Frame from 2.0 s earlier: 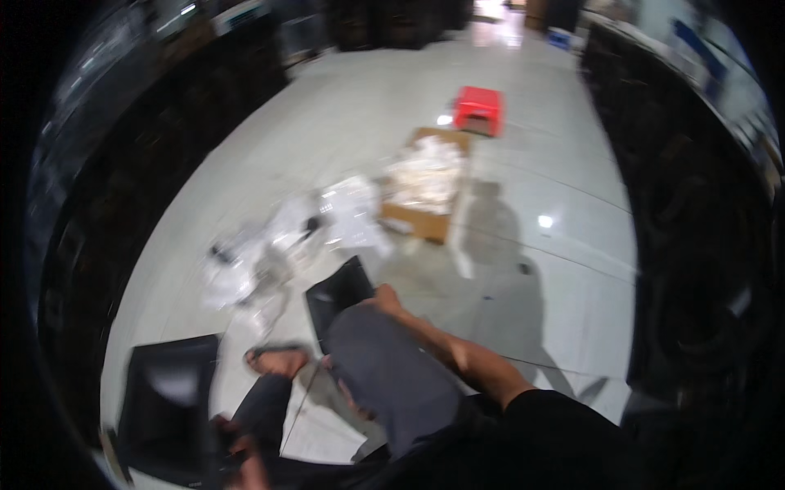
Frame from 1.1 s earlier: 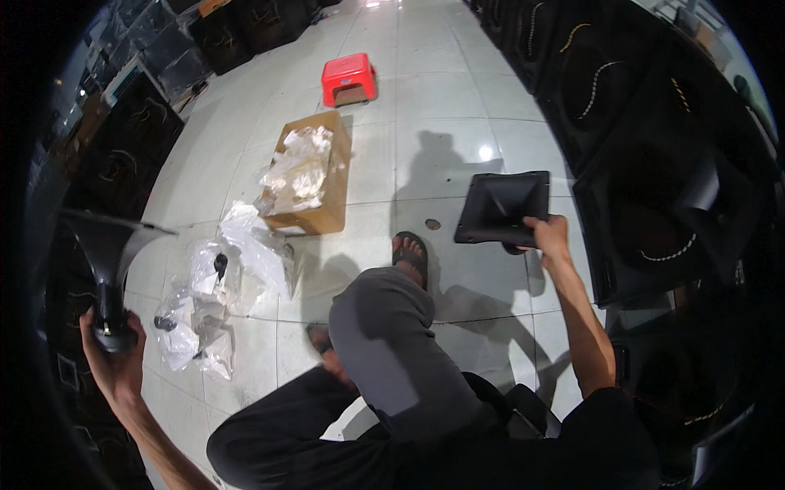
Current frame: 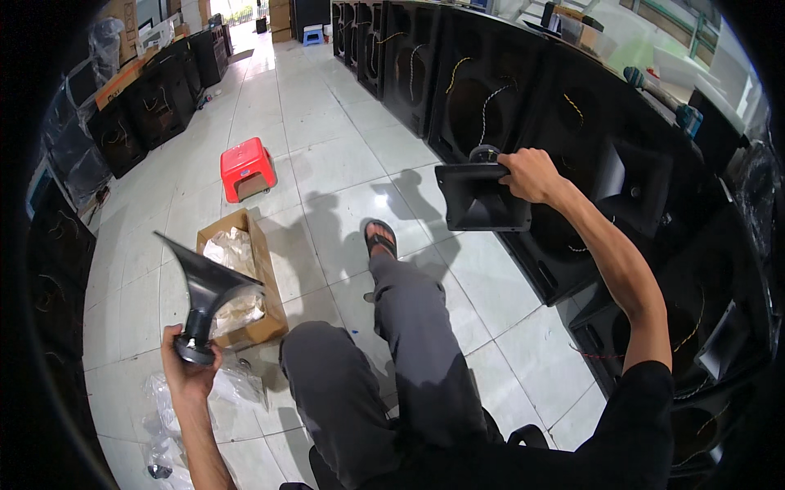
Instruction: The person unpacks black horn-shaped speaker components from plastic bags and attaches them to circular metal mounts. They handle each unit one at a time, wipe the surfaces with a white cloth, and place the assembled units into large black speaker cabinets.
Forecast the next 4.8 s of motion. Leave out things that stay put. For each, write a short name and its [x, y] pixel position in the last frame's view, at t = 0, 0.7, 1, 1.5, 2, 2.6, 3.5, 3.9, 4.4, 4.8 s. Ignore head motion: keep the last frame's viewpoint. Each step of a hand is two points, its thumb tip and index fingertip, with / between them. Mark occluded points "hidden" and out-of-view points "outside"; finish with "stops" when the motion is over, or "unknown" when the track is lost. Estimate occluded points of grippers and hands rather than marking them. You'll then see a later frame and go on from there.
black speaker horn with driver: [482, 196] [479, 118] [490, 94] [508, 91] [501, 79] [501, 79] [501, 79] hidden hidden hidden
black speaker horn with driver: [206, 287] [262, 219] [281, 213] [269, 160] [329, 74] [358, 58] [401, 38] stops
left hand: [177, 323]/[187, 330] [231, 252]/[238, 258] [248, 243]/[253, 250] [241, 191]/[247, 197] [297, 99]/[305, 101] [307, 104]/[319, 114] [304, 103]/[318, 109] [309, 97]/[325, 101] [293, 166]/[299, 169] [243, 361]/[233, 374]
right hand: [508, 183]/[508, 169] [500, 111]/[501, 105] [499, 80]/[503, 72] [512, 67]/[514, 64] [358, 62]/[356, 43] [369, 56]/[372, 49] [362, 81]/[360, 76] [366, 133]/[356, 131] [373, 184]/[381, 190] [381, 249]/[390, 255]

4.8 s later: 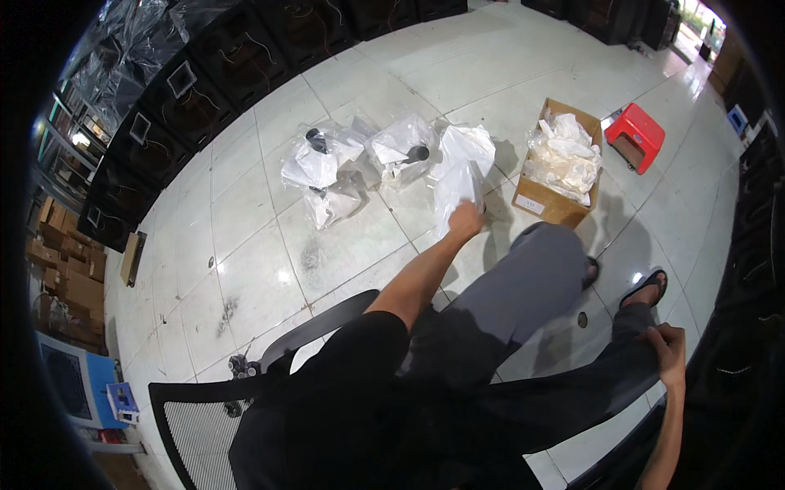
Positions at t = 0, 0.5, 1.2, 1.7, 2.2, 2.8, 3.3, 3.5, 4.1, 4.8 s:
black speaker horn: [457, 194] [449, 155] [397, 187] [437, 181] [457, 194] [420, 169] [441, 176] [428, 166] [435, 185] [438, 193]
clear plastic bag with white paper: [457, 191] [437, 148] [376, 181] [391, 166] [418, 176] [409, 140] [436, 140] [434, 130] [436, 147] [439, 157]
left hand: [488, 209]/[469, 201] [401, 168]/[413, 166] [319, 206]/[331, 198] [341, 218]/[348, 208] [372, 226]/[373, 210] [404, 150]/[364, 137] [383, 166]/[386, 154] [393, 166]/[370, 137] [387, 156]/[395, 160] [390, 161]/[397, 161]
right hand: [652, 331]/[646, 340] [565, 322]/[582, 297] [449, 262]/[467, 236] [486, 180]/[524, 146] [493, 137]/[497, 146] [444, 122]/[451, 123] [478, 122]/[499, 127] [466, 120]/[481, 132] [468, 135]/[478, 138] [485, 134]/[487, 147]

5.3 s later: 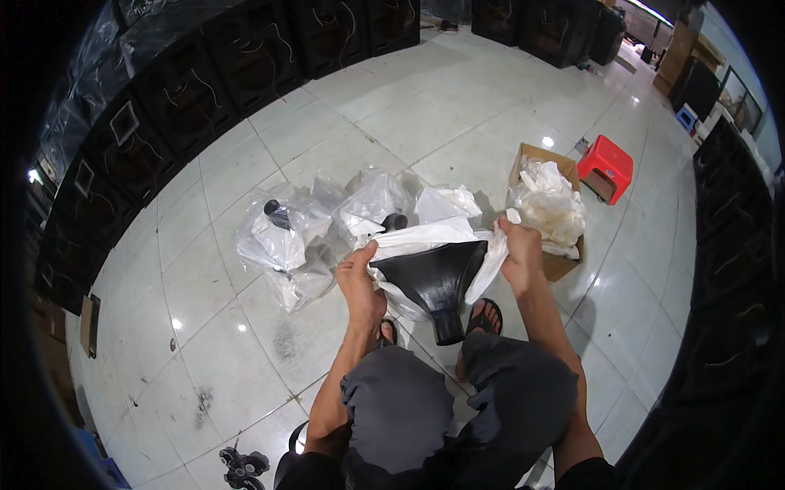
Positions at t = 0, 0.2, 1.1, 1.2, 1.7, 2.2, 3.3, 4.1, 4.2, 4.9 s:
black speaker horn: [435, 279] [434, 282] [428, 285] [430, 295] [435, 295] [453, 289] [454, 285] [414, 268] [413, 263] [345, 229]
clear plastic bag with white paper: [432, 236] [431, 240] [424, 243] [429, 256] [419, 249] [436, 247] [535, 266] [478, 279] [467, 297] [457, 315]
left hand: [369, 246]/[379, 247] [372, 246]/[380, 248] [369, 249]/[376, 250] [369, 250]/[375, 252] [392, 249]/[397, 259] [404, 246]/[401, 265] [426, 264]/[422, 244] [350, 245]/[360, 248] [342, 243]/[352, 246] [277, 231]/[293, 223]
right hand: [501, 212]/[494, 219] [498, 215]/[499, 216] [481, 230]/[475, 236] [483, 236]/[478, 244] [430, 276]/[439, 261] [443, 265]/[454, 260] [455, 255]/[467, 252] [466, 278]/[468, 240] [463, 286]/[465, 248] [500, 299]/[501, 283]

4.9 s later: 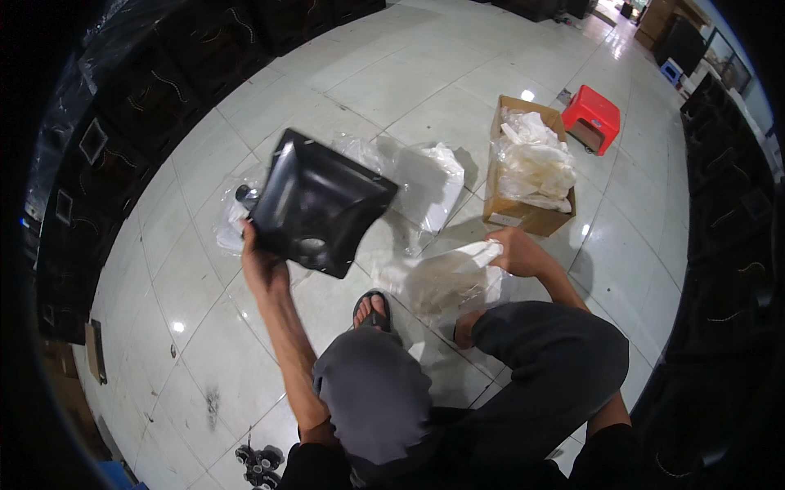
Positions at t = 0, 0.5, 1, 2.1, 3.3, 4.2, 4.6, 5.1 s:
black speaker horn: [319, 205] [309, 219] [309, 227] [306, 244] [408, 153] [359, 114] [367, 136] [277, 178]
clear plastic bag with white paper: [448, 282] [609, 72] [545, 119] [527, 140] hidden hidden hidden hidden
round metal speaker driver: [271, 457] [271, 457] [271, 457] [271, 457] [269, 460] [203, 383] [230, 267] [289, 248]
left hand: [248, 218]/[264, 206] [243, 236]/[263, 222] [253, 222]/[272, 215] [244, 270]/[260, 261] [275, 449]/[285, 472] [195, 374]/[211, 355] [215, 267]/[236, 236] [265, 236]/[289, 214]
right hand: [492, 261]/[491, 243] [639, 91]/[637, 66] [563, 103]/[557, 96] [525, 113]/[518, 99] [408, 116]/[414, 127] [397, 73]/[383, 87] [382, 113]/[376, 110] [354, 192]/[317, 185]

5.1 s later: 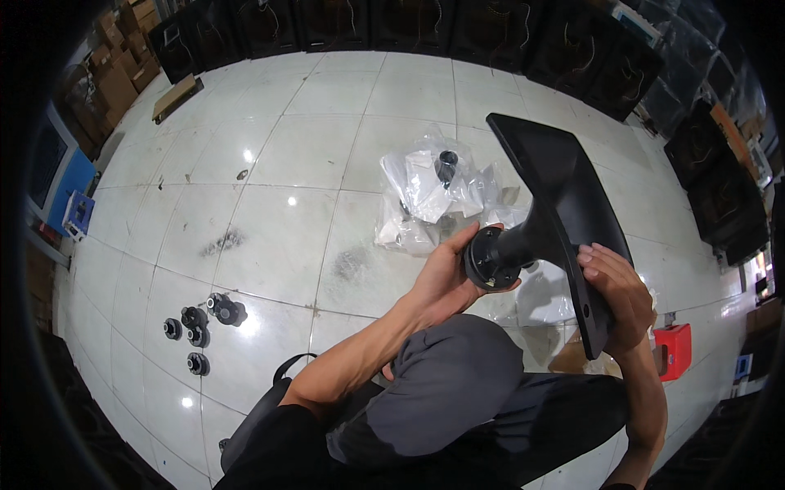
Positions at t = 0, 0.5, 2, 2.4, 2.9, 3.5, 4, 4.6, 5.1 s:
black speaker horn: [559, 227] [552, 238] [559, 255] [546, 228] [505, 211] [514, 227] [507, 242] [492, 231] [498, 260]
round metal speaker driver: [491, 258] [487, 277] [483, 276] [473, 265] [458, 265] [470, 281] hidden hidden hidden
left hand: [472, 225]/[503, 232] [492, 239]/[514, 256] [482, 243]/[495, 248] [464, 236]/[477, 238] [443, 237]/[449, 224] [451, 232]/[468, 237] [446, 232]/[467, 236] [437, 235]/[454, 233] [443, 240]/[459, 241]
right hand: [586, 290]/[586, 270] [589, 300]/[586, 287] [578, 176]/[566, 221] [564, 281]/[514, 312] [528, 293]/[535, 321] [549, 300]/[538, 330] [565, 213]/[564, 252] [561, 215]/[554, 242] [533, 160]/[536, 193]

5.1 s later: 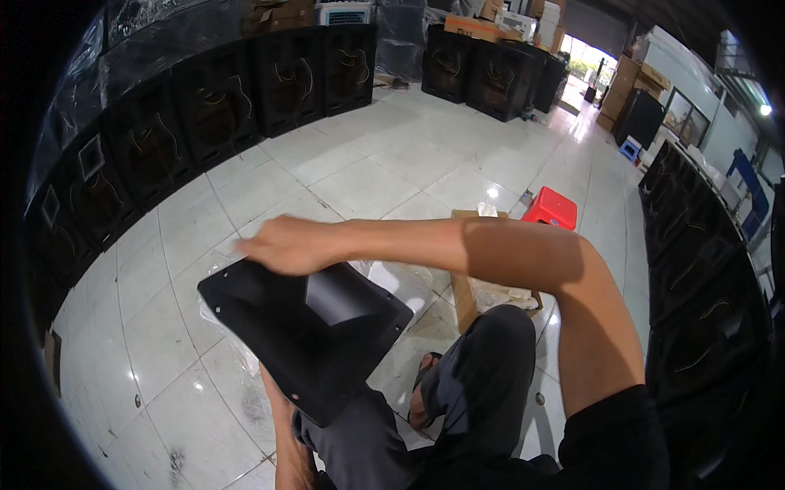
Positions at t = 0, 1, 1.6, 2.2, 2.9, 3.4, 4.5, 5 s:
black speaker horn: [304, 328] [316, 286] [290, 303] [572, 286] [542, 323] [528, 338] hidden hidden
speaker horn in plastic and white paper: [408, 285] [408, 285] [408, 285] [408, 285] [408, 285] [408, 285] [388, 245] [359, 296]
left hand: [268, 345]/[281, 333] [248, 298]/[266, 284] [282, 368]/[295, 358] [257, 351]/[267, 351] [230, 452]/[233, 456] outside [275, 260]/[280, 261] [347, 305]/[331, 290]
right hand: [240, 253]/[272, 266] [261, 206]/[320, 216] [267, 221]/[331, 230] [569, 249]/[604, 255] [521, 337]/[536, 338] [532, 343]/[546, 347] [436, 248]/[422, 238] [392, 308]/[376, 297]

